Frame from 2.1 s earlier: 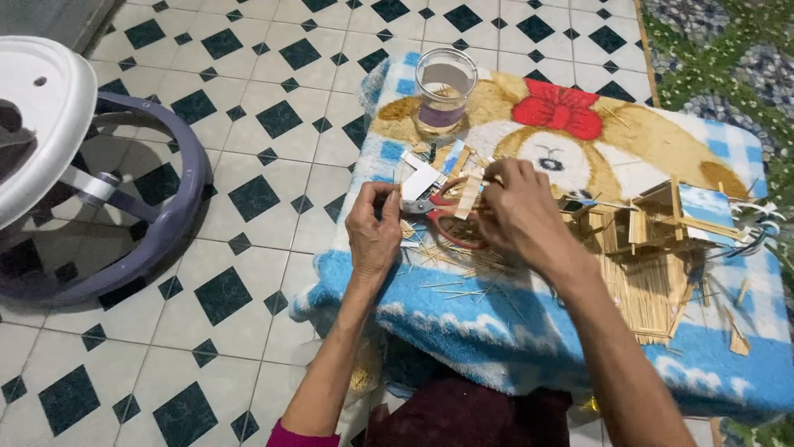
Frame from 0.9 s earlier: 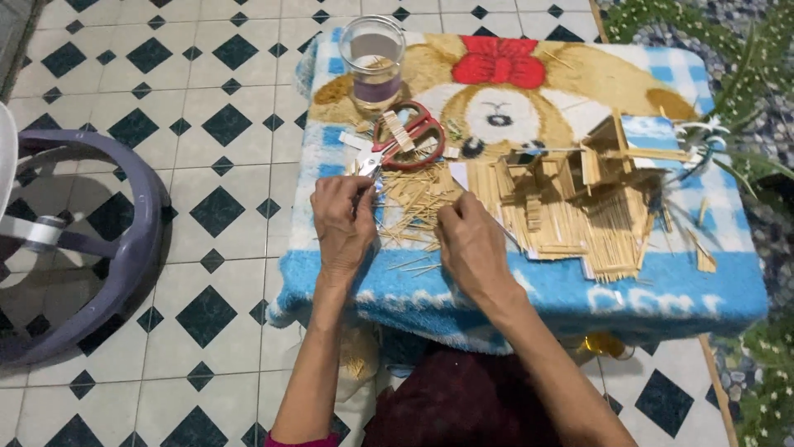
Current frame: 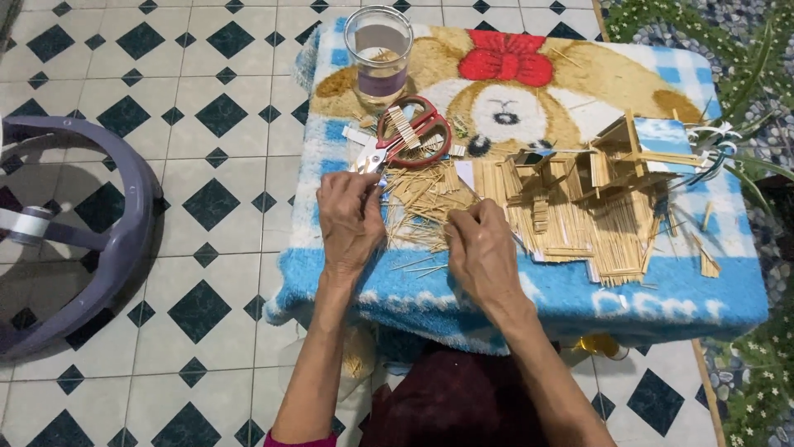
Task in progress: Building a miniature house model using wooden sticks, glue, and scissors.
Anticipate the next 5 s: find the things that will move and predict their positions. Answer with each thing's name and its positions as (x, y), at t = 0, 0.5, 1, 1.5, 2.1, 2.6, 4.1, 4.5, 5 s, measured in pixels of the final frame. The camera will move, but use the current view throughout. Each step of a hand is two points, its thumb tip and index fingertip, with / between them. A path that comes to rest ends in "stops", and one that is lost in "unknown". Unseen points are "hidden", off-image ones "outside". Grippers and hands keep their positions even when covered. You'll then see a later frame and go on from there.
small blue card piece: hidden hidden (429, 180) (426, 210) (525, 295) (576, 280) (637, 266) (632, 260) (625, 253)
left hand: (379, 185)/(384, 180) (376, 187)/(385, 183) (386, 186)/(391, 173) (428, 225)/(424, 208) (523, 307)/(525, 305) (571, 282)/(573, 278) (631, 269)/(627, 267) (645, 274)/(639, 263) (626, 256)/(619, 237)
right hand: (450, 223)/(448, 221) (449, 185)/(457, 191) (438, 192)/(440, 195) (430, 223)/(429, 224) (531, 310)/(523, 312) (609, 315)/(610, 310) (628, 346)/(616, 318) (614, 335)/(638, 323) (614, 332)/(603, 318)

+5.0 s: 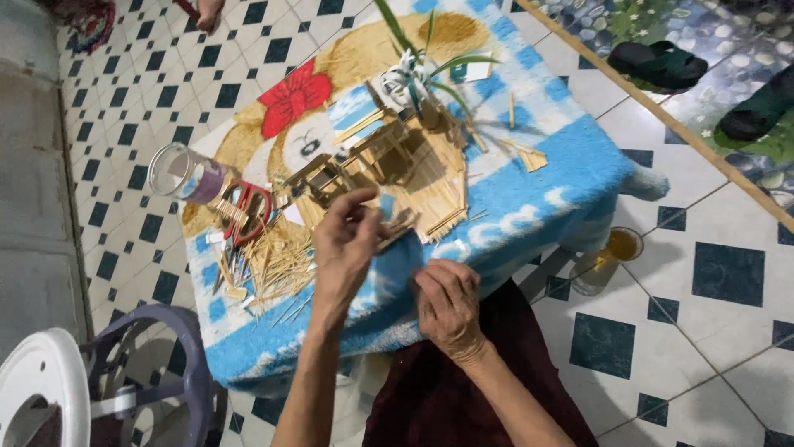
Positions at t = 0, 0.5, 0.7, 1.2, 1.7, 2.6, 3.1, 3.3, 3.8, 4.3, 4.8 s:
small blue card piece: (386, 205) (367, 220) (373, 213) (378, 195) (399, 192) (412, 193) (389, 285) (386, 306) (354, 308) (332, 293) (262, 269)
left hand: (378, 212)/(377, 194) (354, 224)/(358, 212) (355, 218)/(363, 208) (370, 210)/(368, 193) (390, 207)/(376, 169) (399, 209)/(383, 166) (359, 304)/(366, 295) (349, 331)/(353, 325) (299, 334)/(301, 332) (162, 252)/(150, 242) (169, 247)/(159, 240)
right hand: (429, 279)/(408, 273) (410, 283)/(400, 274) (415, 282)/(401, 278) (419, 280)/(411, 275) (423, 287)/(413, 281) (425, 289)/(413, 283) (391, 302)/(386, 288) (370, 329)/(368, 303) (323, 336)/(322, 332) (293, 320)/(296, 309) (225, 287)/(223, 285)

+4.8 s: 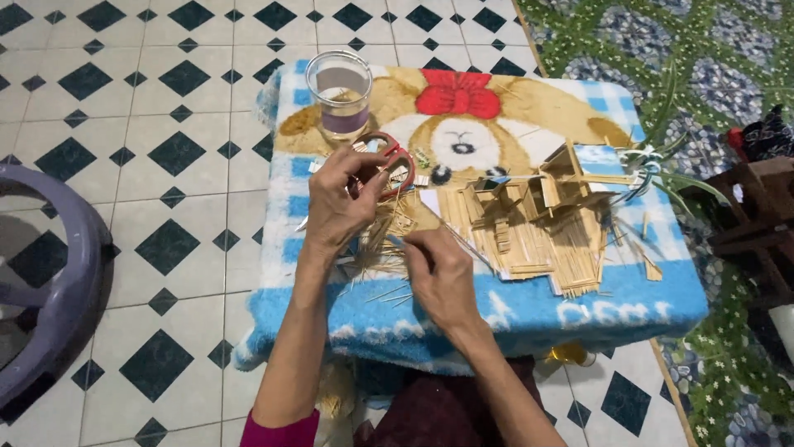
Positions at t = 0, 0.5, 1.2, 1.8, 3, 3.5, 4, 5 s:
left hand: (386, 173)/(388, 162) (425, 223)/(425, 214) (419, 227)/(425, 217) (375, 166)/(379, 158) (389, 237)/(398, 224) (325, 416)/(330, 404) (338, 385)/(333, 382) unknown
right hand: (410, 247)/(405, 244) (480, 286)/(482, 276) (470, 291)/(477, 281) (420, 250)/(417, 237) (477, 297)/(473, 289) (458, 288)/(457, 281) (464, 282)/(466, 273) (473, 303)/(476, 293)

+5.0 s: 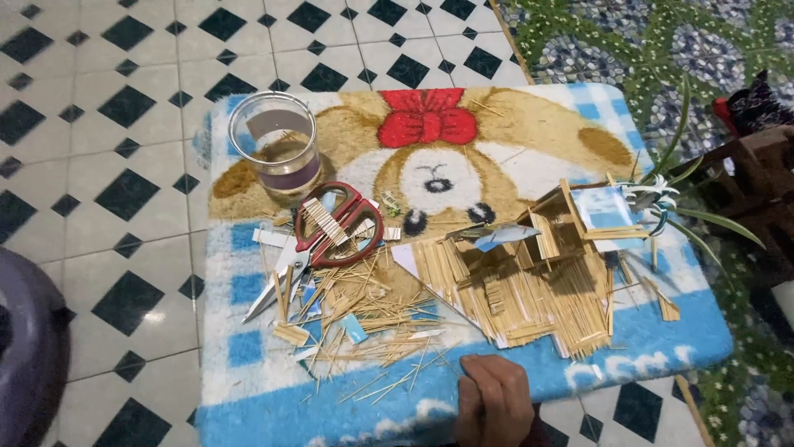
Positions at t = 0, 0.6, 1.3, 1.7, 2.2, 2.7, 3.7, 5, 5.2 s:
small bunch of thin wooden sticks: hidden hidden hidden outside (451, 394) hidden hidden (385, 381) (451, 416)
right hand: (459, 379)/(462, 368) (480, 386)/(485, 378) (529, 439)/(547, 420) outside/(515, 439) (539, 392)/(547, 386) (522, 372)/(519, 361) (516, 369)/(515, 358) (517, 375)/(515, 367) (526, 426)/(529, 406)

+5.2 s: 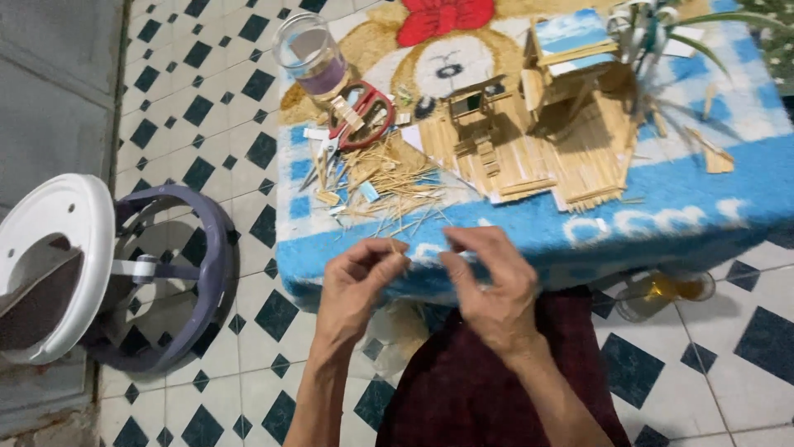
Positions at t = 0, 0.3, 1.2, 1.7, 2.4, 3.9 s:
small bunch of thin wooden sticks: (396, 247) (462, 278) (481, 283) (493, 273) (405, 231) (394, 173)
left hand: (405, 257)/(403, 250) (465, 293)/(466, 287) (484, 297)/(486, 292) (477, 288)/(481, 286) (402, 229)/(404, 231) (387, 174)/(391, 169)
right hand: (444, 247)/(445, 230) (471, 264)/(463, 251) (490, 274)/(484, 267) (519, 255)/(518, 254) (474, 222)/(476, 226) (476, 235)/(487, 218)

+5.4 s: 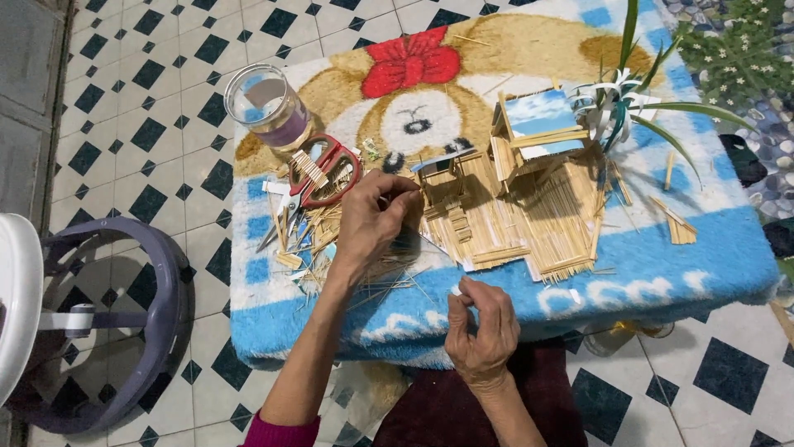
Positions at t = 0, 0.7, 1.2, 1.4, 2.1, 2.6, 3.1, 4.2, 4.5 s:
small bunch of thin wooden sticks: (418, 197) (416, 199) (415, 203) (416, 203) (419, 208) (401, 254) hidden hidden hidden
left hand: (414, 198)/(418, 194) (414, 200)/(414, 191) (409, 205)/(410, 194) (412, 206)/(413, 196) (411, 210)/(415, 203) (394, 265)/(399, 254) (426, 298)/(436, 288) (464, 384)/(475, 375) (426, 367)/(433, 360)
right hand: (452, 293)/(466, 279) (452, 292)/(466, 278) (453, 293)/(465, 281) (454, 294)/(465, 281) (453, 293)/(466, 279) (466, 297)/(475, 286) (519, 389)/(532, 369) (490, 370)/(492, 367) (472, 350)/(475, 348)

